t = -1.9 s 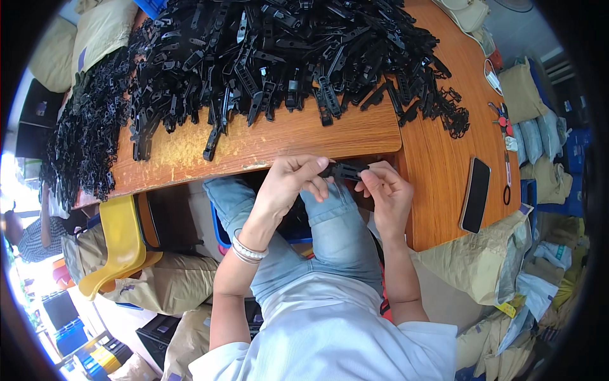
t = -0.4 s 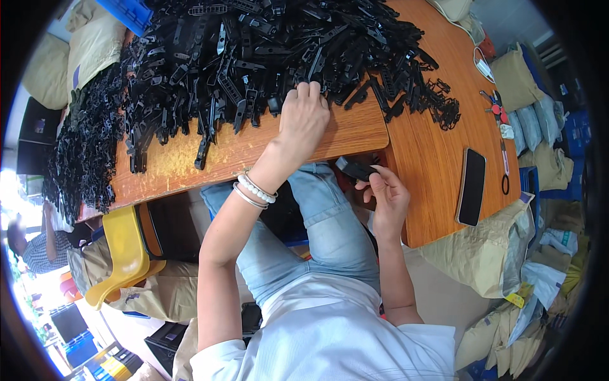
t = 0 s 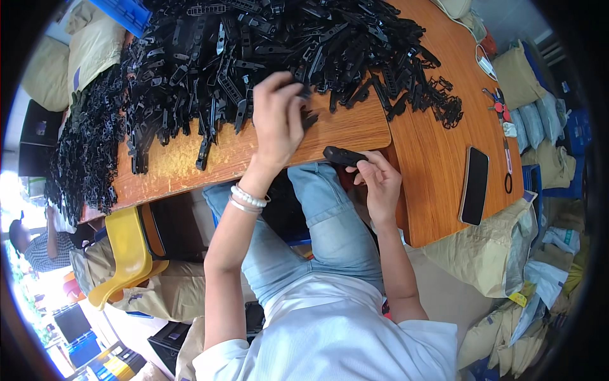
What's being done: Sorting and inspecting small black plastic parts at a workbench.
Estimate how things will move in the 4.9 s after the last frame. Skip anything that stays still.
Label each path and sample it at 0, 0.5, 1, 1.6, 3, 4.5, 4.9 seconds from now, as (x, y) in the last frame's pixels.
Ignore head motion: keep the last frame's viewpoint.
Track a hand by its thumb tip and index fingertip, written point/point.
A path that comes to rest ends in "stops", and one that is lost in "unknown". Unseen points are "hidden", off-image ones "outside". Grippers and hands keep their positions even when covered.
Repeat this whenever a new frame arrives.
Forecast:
black plastic buckle body: (344, 156) (337, 168) (324, 179) hidden hidden hidden hidden
long black plastic lever: (303, 92) (333, 147) (320, 179) hidden hidden hidden hidden
black plastic buckle body: hidden hidden hidden hidden (215, 157) (325, 193) (353, 179)
bunch of small black spring clips: (448, 110) (448, 110) (448, 110) (448, 110) (435, 128) stops
left hand: (296, 98)/(299, 87) (328, 163)/(324, 142) (320, 195)/(318, 166) (166, 136)/(159, 138) (210, 165)/(205, 144) (328, 207)/(325, 181) (293, 136)/(285, 129)
right hand: (361, 160)/(356, 153) (342, 173)/(345, 160) (332, 181)/(335, 152) (317, 202)/(302, 191) (444, 144)/(445, 139) (343, 206)/(339, 196) (366, 182)/(361, 179)

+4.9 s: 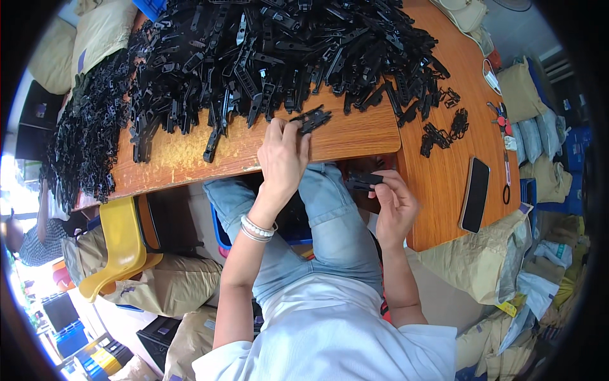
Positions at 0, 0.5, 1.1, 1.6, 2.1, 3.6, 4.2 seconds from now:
forked black plastic piece: (315, 122) (314, 127) (329, 163) hidden hidden hidden hidden
black plastic buckle body: (364, 180) (350, 160) (345, 168) (347, 163) (344, 160) hidden hidden
left hand: (304, 134)/(297, 126) (310, 139)/(299, 135) (333, 159)/(333, 173) (326, 131)/(325, 141) (297, 106)/(291, 108) (211, 136)/(210, 136) (196, 130)/(192, 134)
right hand: (377, 184)/(372, 181) (363, 167)/(358, 162) (348, 174)/(350, 172) (357, 172)/(355, 160) (358, 167)/(355, 158) (313, 189)/(300, 179) (430, 152)/(435, 151)

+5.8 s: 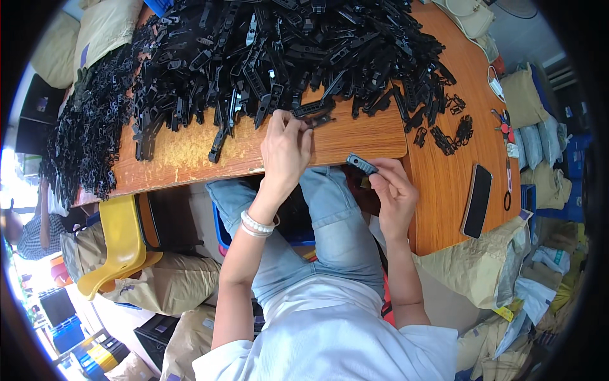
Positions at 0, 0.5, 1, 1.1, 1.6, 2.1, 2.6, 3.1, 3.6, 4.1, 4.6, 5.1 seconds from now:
forked black plastic piece: (317, 121) (340, 159) hidden hidden hidden hidden hidden hidden hidden hidden hidden hidden
black plastic buckle body: (362, 164) (345, 166) (350, 160) (359, 157) (340, 158) (336, 164) (322, 179) hidden hidden hidden hidden hidden
long black plastic lever: (313, 109) (313, 109) (313, 109) (321, 105) (319, 146) (329, 152) (316, 180) hidden hidden hidden hidden hidden
U-shaped black plastic clip: hidden hidden hidden hidden hidden hidden hidden hidden (191, 122) (322, 173) (323, 193) (365, 176)
small black spring clip: hidden hidden hidden hidden hidden hidden hidden hidden hidden (396, 155) (393, 160) (434, 160)
left hand: (304, 128)/(301, 124) (332, 156)/(334, 170) (343, 143)/(339, 144) (327, 116)/(322, 108) (318, 156)/(321, 139) (320, 178)/(328, 144) (322, 193)/(318, 165) (187, 107)/(179, 107) (195, 127)/(190, 123) (317, 186)/(319, 162) (325, 205)/(326, 184) (361, 182)/(365, 170)
right hand: (372, 176)/(370, 169) (355, 165)/(356, 163) (366, 166)/(359, 159) (374, 164)/(367, 157) (357, 159)/(352, 149) (352, 166)/(352, 150) (337, 175)/(335, 157) (308, 208)/(294, 187) (438, 153)/(439, 151) (396, 159)/(398, 147) (399, 172)/(400, 161) (444, 171)/(441, 159)

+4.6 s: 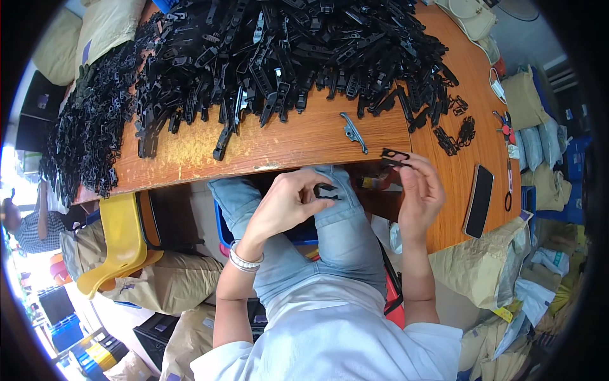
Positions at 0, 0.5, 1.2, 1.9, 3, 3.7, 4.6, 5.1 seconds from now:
U-shaped black plastic clip: (326, 191) (367, 175) hidden hidden hidden hidden hidden hidden
small black spring clip: (396, 158) (437, 159) (388, 167) (370, 171) (316, 196) hidden hidden hidden
black plastic buckle body: hidden hidden (172, 122) (191, 146) (313, 198) (353, 183) (373, 173) (312, 176)
forked black plastic piece: (222, 144) (222, 144) (222, 144) (222, 144) (222, 144) (222, 144) (222, 143) (286, 180)
left hand: (328, 204)/(329, 182) (363, 181)/(367, 169) (175, 117)/(168, 113) (199, 152)/(191, 154) (309, 172)/(327, 187) (340, 159)/(364, 174) (224, 141)/(212, 136) (294, 189)/(287, 168)
right hand: (402, 170)/(403, 160) (446, 170)/(443, 158) (398, 172)/(394, 166) (378, 175)/(376, 169) (329, 210)/(324, 196) (363, 191)/(363, 180) (388, 174)/(377, 173) (327, 179)/(324, 174)

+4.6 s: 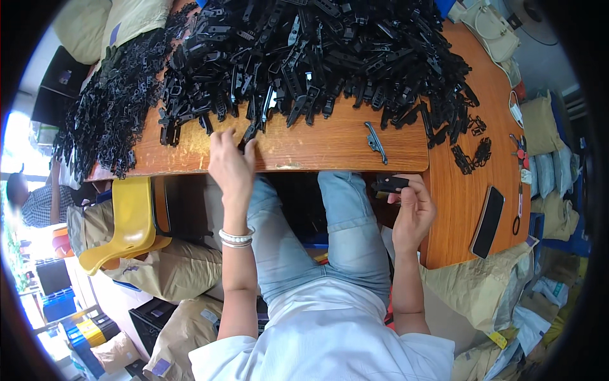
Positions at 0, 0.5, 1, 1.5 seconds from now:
black plastic buckle body: (391, 184) (333, 180) (332, 188) (395, 176)
forked black plastic piece: (247, 138) (308, 181) (316, 184) (389, 172)
left hand: (249, 136)/(238, 131) (314, 191)/(310, 170) (327, 187)/(329, 182) (371, 156)/(374, 152)
right hand: (406, 186)/(394, 184) (347, 184)/(344, 180) (338, 198)/(347, 194) (403, 186)/(397, 182)

